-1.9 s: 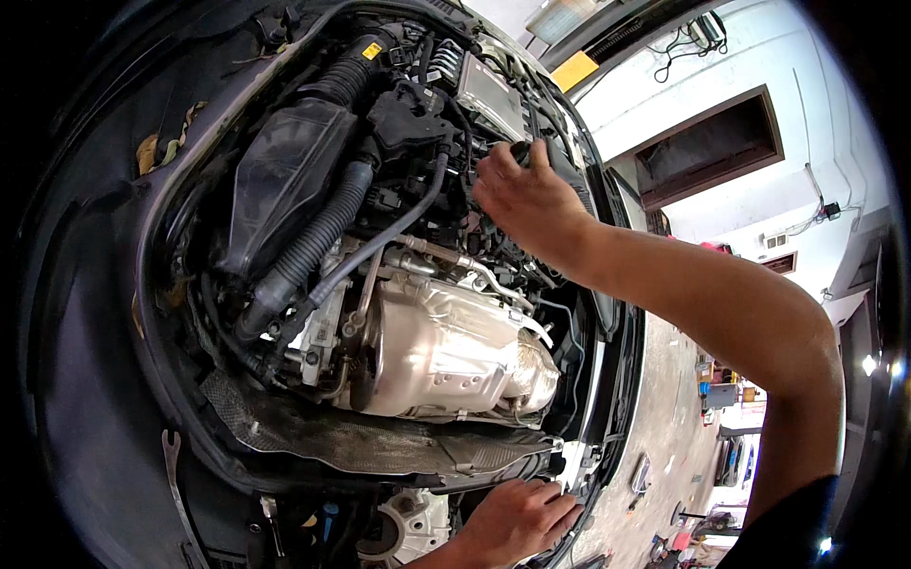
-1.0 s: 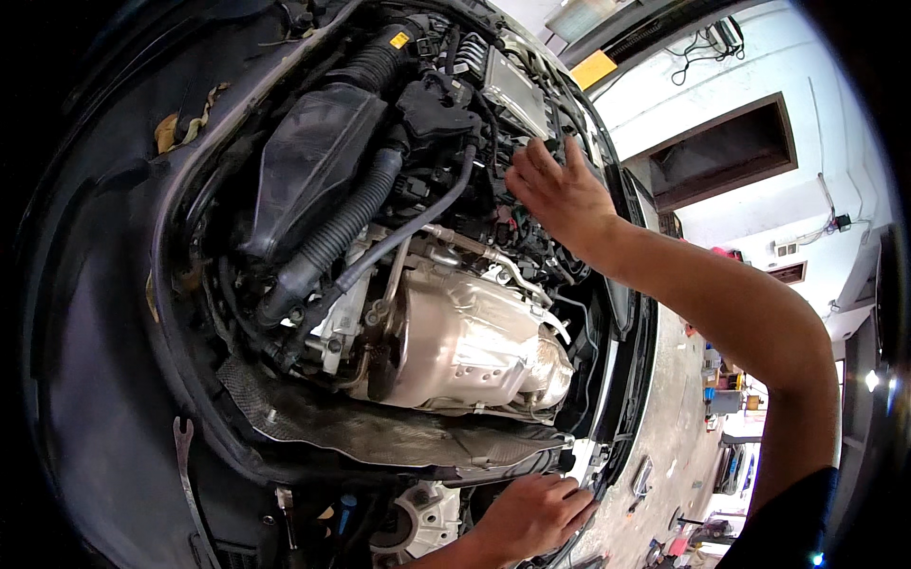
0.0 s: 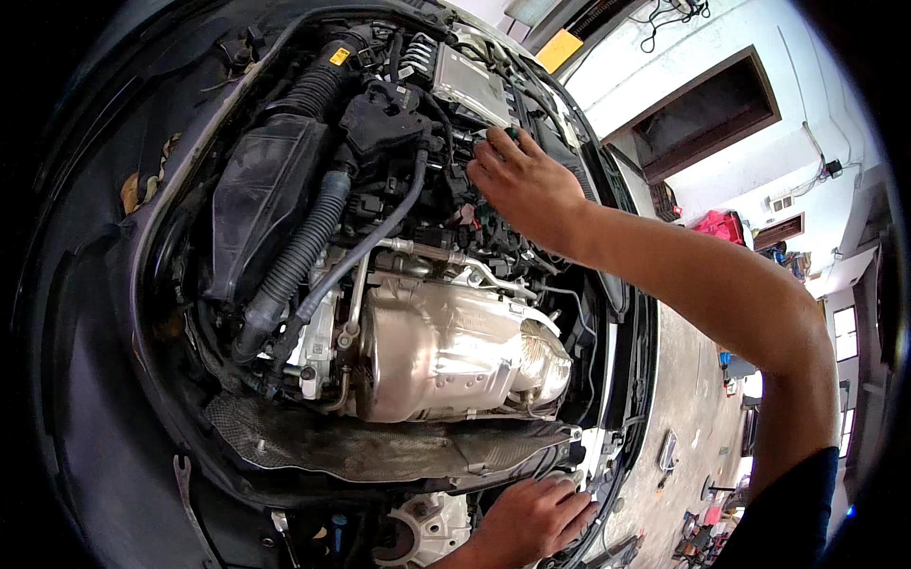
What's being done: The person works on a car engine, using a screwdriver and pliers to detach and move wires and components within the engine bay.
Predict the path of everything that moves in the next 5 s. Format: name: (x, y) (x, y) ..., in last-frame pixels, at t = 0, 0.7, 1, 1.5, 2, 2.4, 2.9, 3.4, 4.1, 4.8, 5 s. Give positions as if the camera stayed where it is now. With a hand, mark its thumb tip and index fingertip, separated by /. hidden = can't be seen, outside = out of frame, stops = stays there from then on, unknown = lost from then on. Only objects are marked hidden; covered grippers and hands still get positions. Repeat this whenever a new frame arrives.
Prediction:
long bent-nose pliers with green and black handles: (487, 171) (507, 171) (486, 211) (477, 200) (472, 205) (475, 206) (483, 207) (482, 206) (477, 216) (485, 210) (479, 226)
right hand: (509, 195)/(475, 162) (513, 216)/(499, 178) (514, 213)/(516, 193) (511, 216)/(507, 192) (510, 173)/(497, 152) (515, 206)/(487, 159) (509, 216)/(507, 180) (505, 213)/(508, 189) (522, 225)/(516, 211) (528, 217)/(516, 190) (523, 235)/(513, 212)

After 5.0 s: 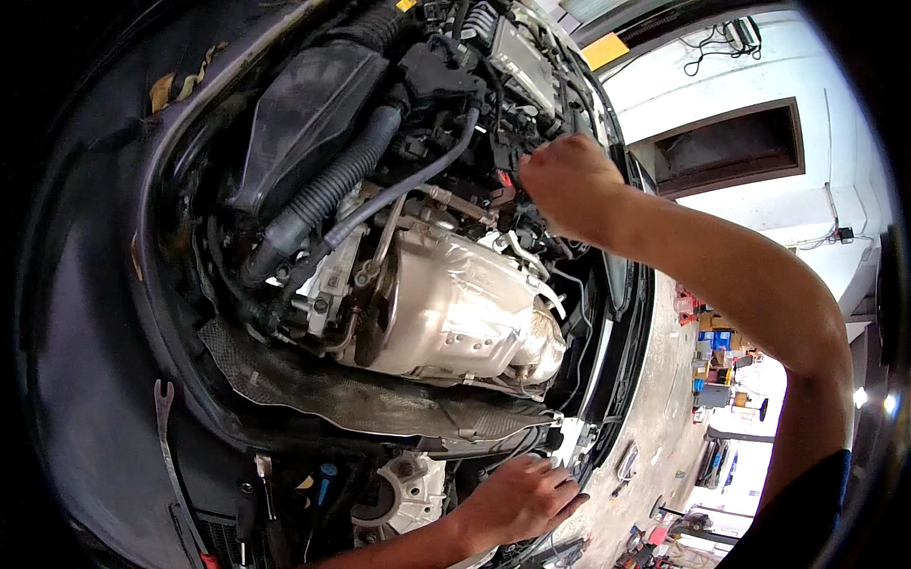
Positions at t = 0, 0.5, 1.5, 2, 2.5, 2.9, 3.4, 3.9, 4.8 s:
long bent-nose pliers with green and black handles: (512, 192) (517, 164) (498, 170) (498, 169) (498, 172) (506, 177) (514, 191) (530, 192) (577, 212)
left hand: (581, 502)/(561, 499) (582, 504)/(559, 498) (569, 511)/(541, 503) (567, 504)/(554, 497) (573, 501)/(553, 498) (572, 503)/(551, 498) (570, 508)/(547, 499) (567, 496)/(541, 493) (561, 466)/(566, 442)
right hand: (553, 210)/(548, 187) (549, 180)/(549, 164) (539, 169)/(526, 144) (540, 179)/(527, 141) (542, 177)/(530, 165) (547, 185)/(540, 172) (556, 190)/(552, 175) (572, 188)/(571, 174) (619, 233)/(617, 197)

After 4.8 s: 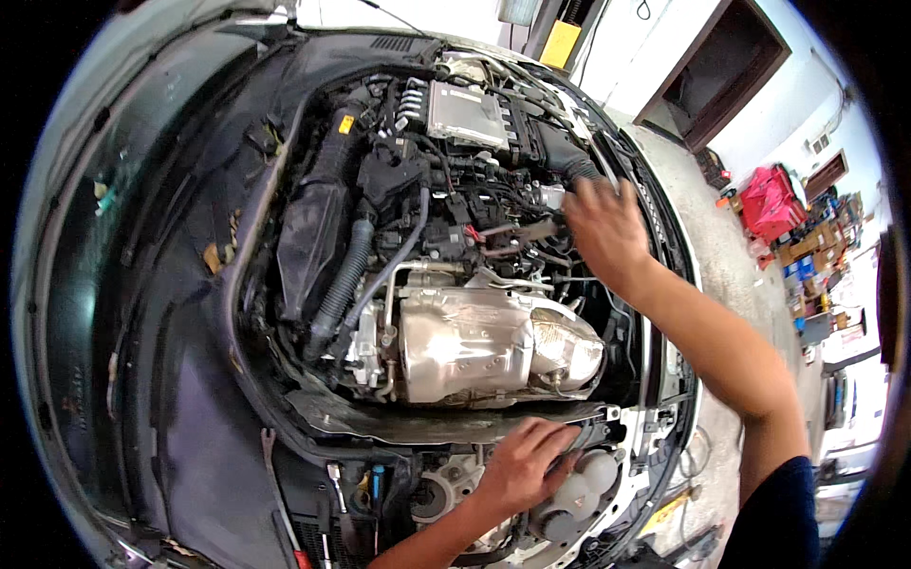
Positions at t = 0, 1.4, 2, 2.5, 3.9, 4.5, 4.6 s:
long bent-nose pliers with green and black handles: (541, 229) (597, 433) (519, 315) (503, 300) (460, 281) (455, 279) (461, 286)
left hand: (577, 453)/(575, 430) (445, 242)/(439, 215) (433, 227)/(432, 222) (443, 224)/(440, 212) (448, 203)/(449, 193) stops
right hand: (586, 230)/(571, 198) (598, 484)/(593, 480) (531, 345)/(552, 318) (517, 345)/(537, 338) (489, 330)/(500, 327) (477, 322)/(493, 314) (479, 329)/(496, 328)

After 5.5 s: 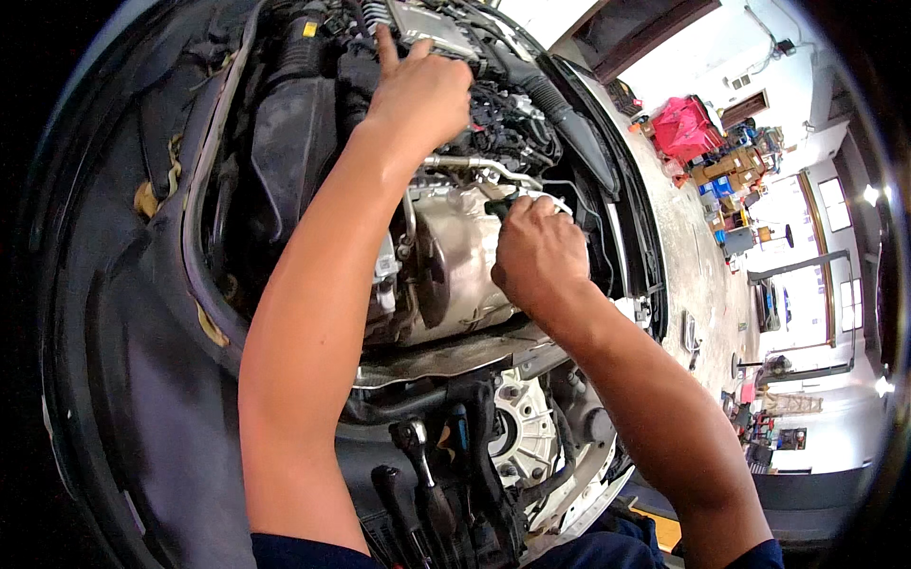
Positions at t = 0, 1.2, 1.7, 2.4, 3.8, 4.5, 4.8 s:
long bent-nose pliers with green and black handles: (497, 203) (505, 237) (538, 438) (617, 400) (552, 164) (527, 156) (513, 175)
left hand: (455, 95)/(453, 91) (452, 129)/(472, 107) (444, 143)/(437, 114) (433, 137)/(432, 112) (375, 119)/(373, 97) (380, 100)/(379, 86) (382, 98)/(381, 84)
right hand: (514, 249)/(534, 216) (531, 287)/(539, 265) (556, 469)/(566, 434) (623, 432)/(625, 410) (605, 194)/(594, 165) (558, 174)/(552, 162) (537, 209)/(545, 189)

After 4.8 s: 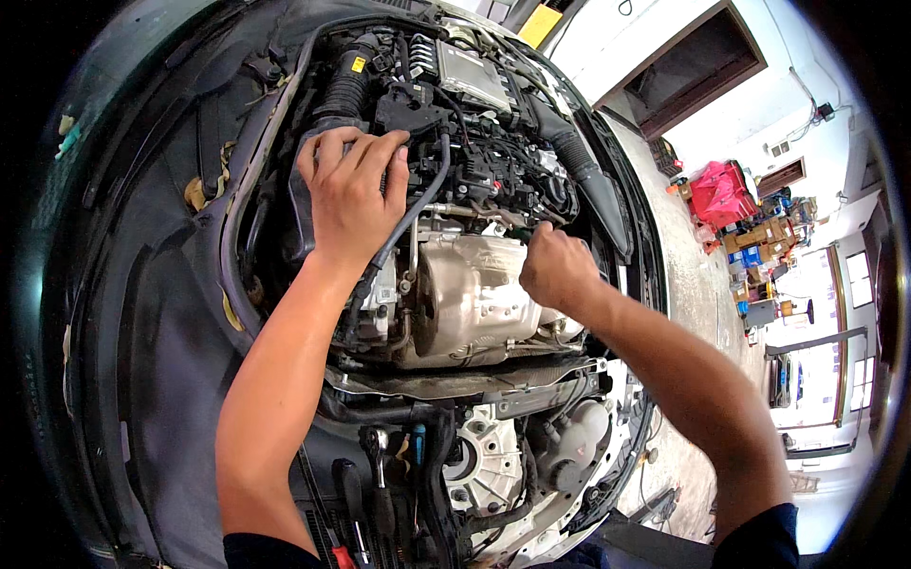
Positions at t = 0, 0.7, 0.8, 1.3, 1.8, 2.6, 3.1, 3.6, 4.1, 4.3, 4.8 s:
long bent-nose pliers with green and black handles: (518, 230) (524, 229) (529, 204) (517, 165) (520, 172) (526, 173) (525, 188) (526, 194) (528, 200) (525, 203) (528, 208)
right hand: (534, 265)/(547, 247) (542, 262)/(555, 247) (559, 238)/(563, 215) (559, 144)/(540, 145) (566, 159)/(569, 156) (562, 163)/(563, 170) (562, 200)/(578, 196) (565, 205)/(581, 202) (568, 219)/(581, 217) (562, 222)/(578, 219) (556, 232)/(573, 232)

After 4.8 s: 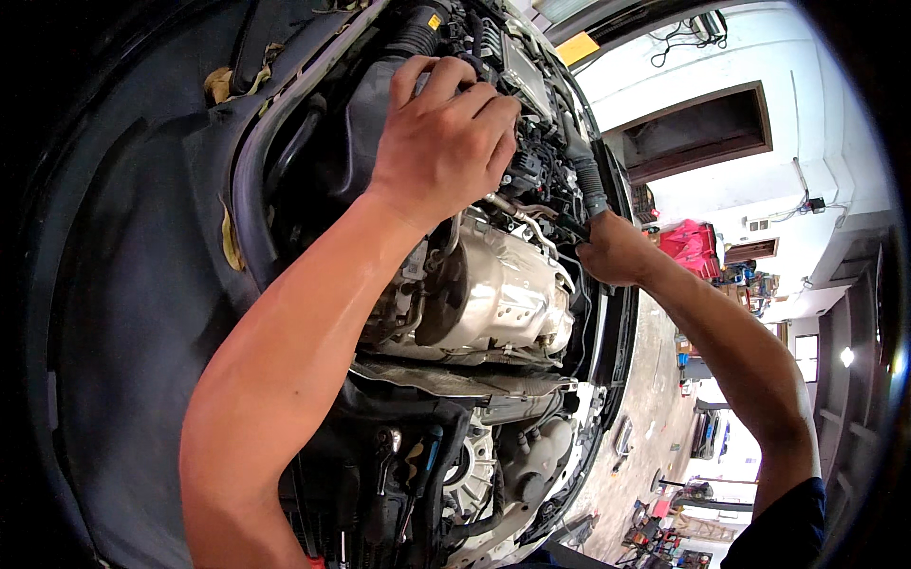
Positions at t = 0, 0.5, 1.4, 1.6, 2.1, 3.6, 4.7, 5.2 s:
long bent-nose pliers with green and black handles: (561, 220) (670, 345) (553, 541) (581, 507) (628, 477) (586, 165) (511, 132) (528, 155)
left hand: (504, 120)/(508, 112) (481, 111)/(487, 102) (481, 423)/(471, 401) (490, 503)/(480, 491) (514, 463)/(484, 477) (538, 289)/(531, 282) (553, 209)/(545, 201) (558, 205)/(542, 195)
right hand: (584, 251)/(597, 255) (672, 390)/(674, 378) (548, 548)/(547, 542) (575, 524)/(583, 510) (629, 489)/(629, 479) (609, 164)/(600, 151) (555, 104)/(539, 105) (565, 135)/(550, 130)

